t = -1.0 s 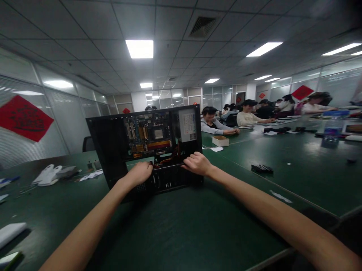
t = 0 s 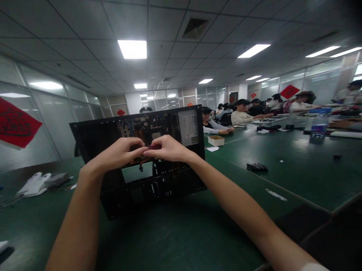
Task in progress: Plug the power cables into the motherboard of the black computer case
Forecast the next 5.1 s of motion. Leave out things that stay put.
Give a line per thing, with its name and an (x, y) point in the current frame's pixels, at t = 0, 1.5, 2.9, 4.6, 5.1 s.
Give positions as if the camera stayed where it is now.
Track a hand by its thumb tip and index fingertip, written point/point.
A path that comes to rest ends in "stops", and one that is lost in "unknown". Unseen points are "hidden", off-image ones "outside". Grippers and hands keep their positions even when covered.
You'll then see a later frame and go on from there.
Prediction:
multicolored power cable bundle: (153, 151) (168, 152) (162, 164) (158, 165) (158, 165)
left hand: (149, 152)/(146, 153) (163, 158)/(165, 137) (155, 161)/(156, 162) stops
right hand: (144, 155)/(154, 156) (160, 151)/(167, 155) (173, 157)/(170, 156) (163, 157)/(161, 156) unknown

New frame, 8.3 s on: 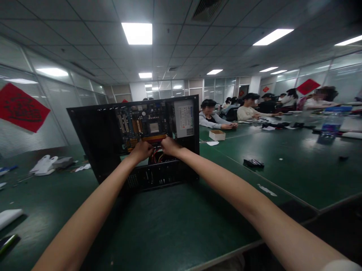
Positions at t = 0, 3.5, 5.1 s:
black computer case: (138, 145) (125, 155) (138, 146)
multicolored power cable bundle: (157, 155) hidden (166, 151)
left hand: (152, 149)/(154, 151) (120, 150)/(121, 153) (149, 173)/(144, 169)
right hand: (164, 147)/(163, 147) (121, 195)/(132, 185) unknown

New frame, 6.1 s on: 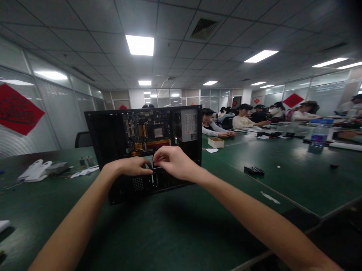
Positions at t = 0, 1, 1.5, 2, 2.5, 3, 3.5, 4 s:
multicolored power cable bundle: (166, 156) (159, 155) (156, 150) (156, 154) (157, 151) (155, 153) (161, 158) (163, 160)
left hand: (153, 172)/(151, 168) (149, 160)/(154, 148) (152, 150)/(155, 142) (152, 146)/(159, 138) (149, 141)/(152, 128) (148, 143)/(149, 141) (151, 160)/(147, 165) (153, 166)/(147, 169)
right hand: (157, 163)/(152, 164) (158, 148)/(156, 153) (156, 143)/(156, 150) (149, 142)/(152, 149) (153, 137)/(153, 142) (157, 140)/(148, 136) (166, 153)/(167, 154) (165, 157)/(167, 158)

